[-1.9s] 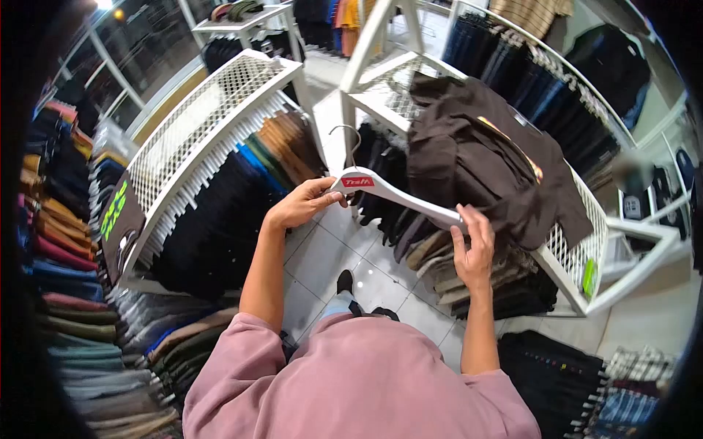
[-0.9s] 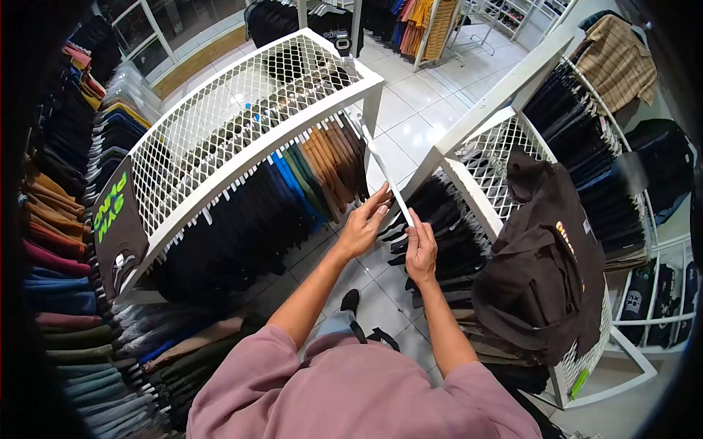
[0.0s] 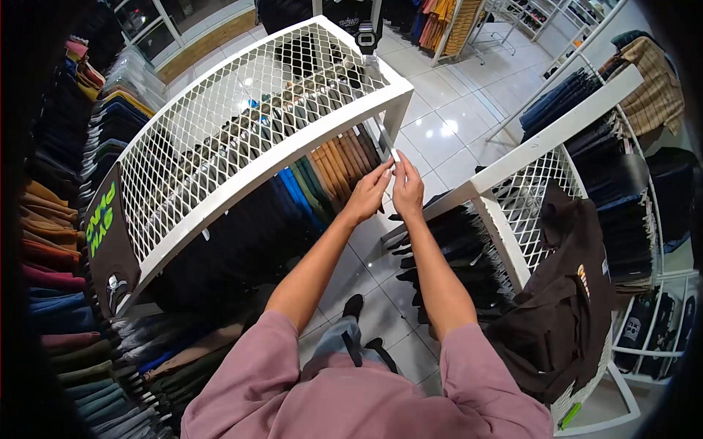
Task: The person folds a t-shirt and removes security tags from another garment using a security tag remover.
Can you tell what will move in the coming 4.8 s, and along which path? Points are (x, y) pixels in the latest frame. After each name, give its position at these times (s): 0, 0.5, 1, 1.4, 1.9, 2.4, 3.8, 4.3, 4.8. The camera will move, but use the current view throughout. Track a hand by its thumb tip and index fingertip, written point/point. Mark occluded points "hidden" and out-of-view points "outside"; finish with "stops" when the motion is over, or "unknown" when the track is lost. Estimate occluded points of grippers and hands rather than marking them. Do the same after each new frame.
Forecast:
brown t-shirt with orange-white SYMPHONIC print: (555, 302) (555, 302) (555, 302) (555, 302) (555, 304) (558, 304) (522, 290) (544, 301) (560, 317)
left hand: (390, 172)/(391, 162) (380, 149)/(384, 144) (380, 170)/(383, 165) (438, 250)/(444, 240) (552, 325)/(558, 308) (538, 296)/(535, 292) (591, 233)/(591, 221) (623, 246)/(622, 237) (659, 337)/(670, 319)
right hand: (400, 163)/(399, 152) (389, 137)/(388, 136) (399, 161)/(404, 156) (456, 278)/(464, 263) (555, 387)/(565, 388) (548, 417)/(548, 412) (602, 313)/(605, 312) (631, 343)/(632, 343) unknown

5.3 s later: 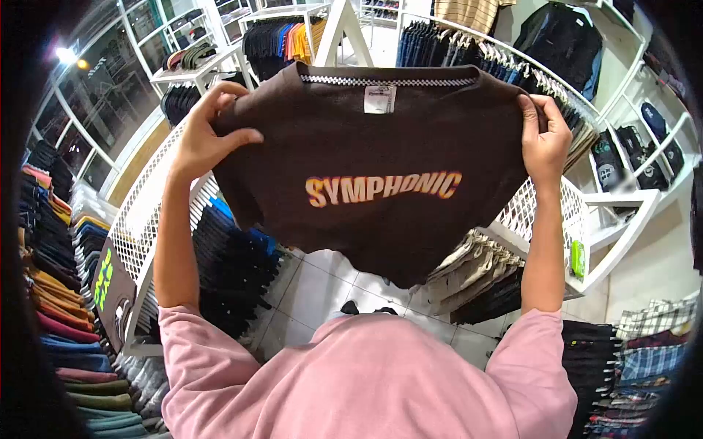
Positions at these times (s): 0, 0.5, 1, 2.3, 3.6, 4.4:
brown t-shirt with orange-white SYMPHONIC print: (379, 176) (363, 199) (268, 178) (449, 181) (457, 176) (469, 173)
left hand: (255, 122)/(245, 101) (220, 132)/(222, 115) (232, 113)/(282, 86) (496, 107)/(502, 110) (321, 46)/(327, 54) (415, 69)/(411, 74)
right hand: (522, 96)/(523, 101) (488, 176)/(484, 186) (329, 152)/(341, 123) (442, 218)/(452, 213) (609, 243)/(605, 238) (567, 179)/(567, 183)

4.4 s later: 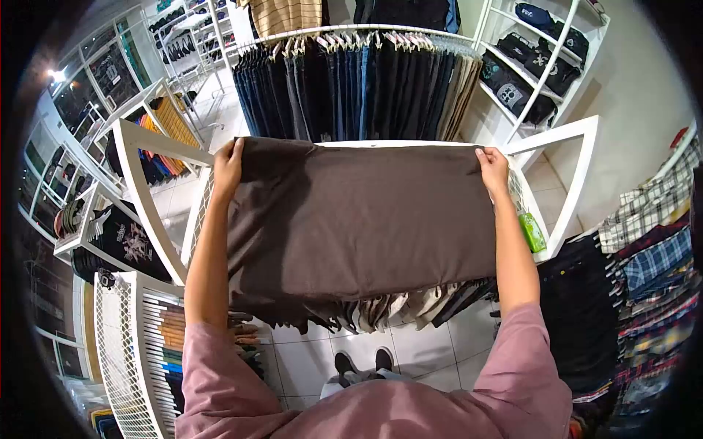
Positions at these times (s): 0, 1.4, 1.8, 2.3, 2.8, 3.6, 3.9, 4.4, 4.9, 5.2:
brown t-shirt with orange-white SYMPHONIC print: (362, 219) (336, 247) (356, 245) (351, 221) (351, 232) (355, 246) (358, 243) (363, 276) (370, 220) (346, 226)
left hand: (240, 139)/(242, 143) (162, 204)/(165, 193) (193, 192)/(194, 181) (176, 146)/(183, 153) (234, 199)/(224, 194) (257, 313)/(258, 307) (285, 355)/(285, 343) (221, 346)/(202, 320) (218, 142)/(220, 128) (224, 245)/(217, 235)
right hand: (477, 149)/(480, 152) (526, 173)/(520, 169) (512, 171)/(509, 167) (525, 140)/(519, 141) (451, 200)/(460, 190) (491, 269)/(512, 265) (499, 275)/(500, 268) (514, 284)/(522, 272) (508, 190)/(505, 193) (439, 218)/(448, 208)

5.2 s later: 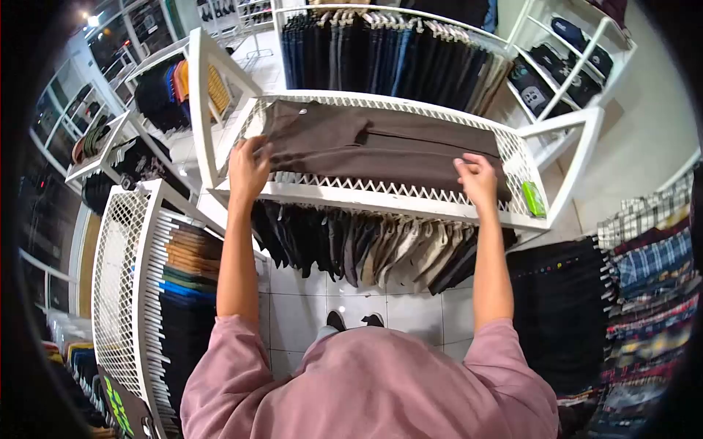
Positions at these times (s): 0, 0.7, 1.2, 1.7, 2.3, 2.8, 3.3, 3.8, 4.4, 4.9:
brown t-shirt with orange-white SYMPHONIC print: (379, 148) (354, 148) (337, 145) (362, 145) (400, 153) (397, 152) (352, 129) (303, 144) (298, 132) (328, 34)
left hand: (268, 146)/(263, 139) (244, 170)/(239, 164) (272, 172)/(266, 157) (333, 189)/(329, 171) (482, 205)/(480, 191) (506, 189)/(503, 183) (317, 129)/(322, 130) (238, 163)/(234, 169) (247, 147)/(237, 151) (263, 16)/outside
right hand: (456, 162)/(464, 158) (350, 134)/(371, 121) (325, 134)/(322, 125) (418, 181)/(434, 164) (499, 147)/(500, 142) (489, 130)/(494, 130) (390, 68)/(387, 66) (279, 92)/(287, 92) (300, 72)/(301, 71) outside

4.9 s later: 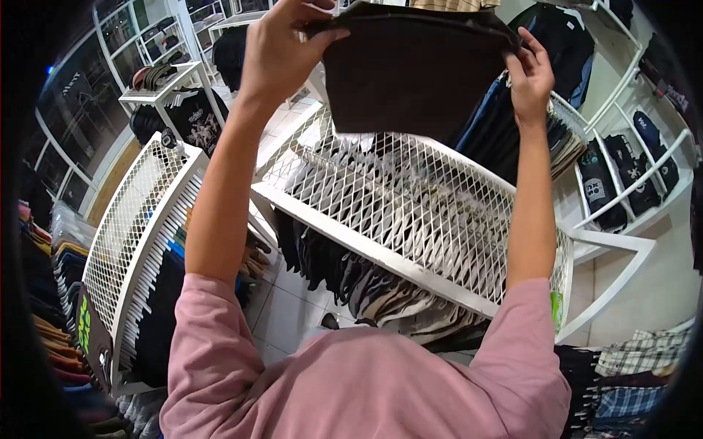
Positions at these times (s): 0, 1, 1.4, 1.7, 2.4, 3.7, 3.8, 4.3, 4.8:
brown t-shirt with orange-white SYMPHONIC print: (412, 75) (383, 200) (381, 234) (363, 258) (131, 336) (104, 333) (105, 333) (97, 338) (94, 340)
left hand: (341, 30)/(332, 5) (334, 237)/(333, 236) (335, 265)/(337, 255) (322, 275)/(323, 259) (114, 356)/(113, 341) (88, 350)/(83, 352) (91, 354)/(87, 357) (90, 368)/(90, 368) (99, 361)/(89, 357)
right hand: (505, 51)/(518, 29) (440, 224)/(449, 229) (436, 249)/(438, 235) (409, 266)/(404, 254) (128, 318)/(125, 308) (89, 311)/(93, 299) (92, 311)/(96, 297) (96, 325)/(95, 308) (98, 344)/(91, 324)

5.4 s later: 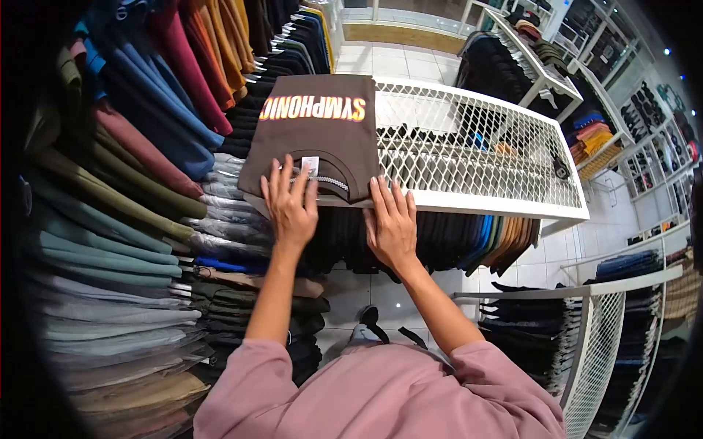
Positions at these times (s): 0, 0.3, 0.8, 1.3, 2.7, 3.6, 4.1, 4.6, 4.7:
left hand: (314, 185)/(305, 163) (407, 272)/(403, 244) (482, 293)/(487, 270) (520, 271)/(525, 256) (522, 240)/(531, 230) (566, 179)/(563, 159) (569, 182)/(568, 172) (574, 182)/(572, 175) (575, 180)/(572, 172)
right hand: (370, 210)/(378, 182) (423, 261)/(432, 237) (503, 290)/(509, 281) (534, 251)/(536, 244) (535, 234)/(537, 232) (568, 184)/(576, 178) (575, 184)/(576, 181) stops

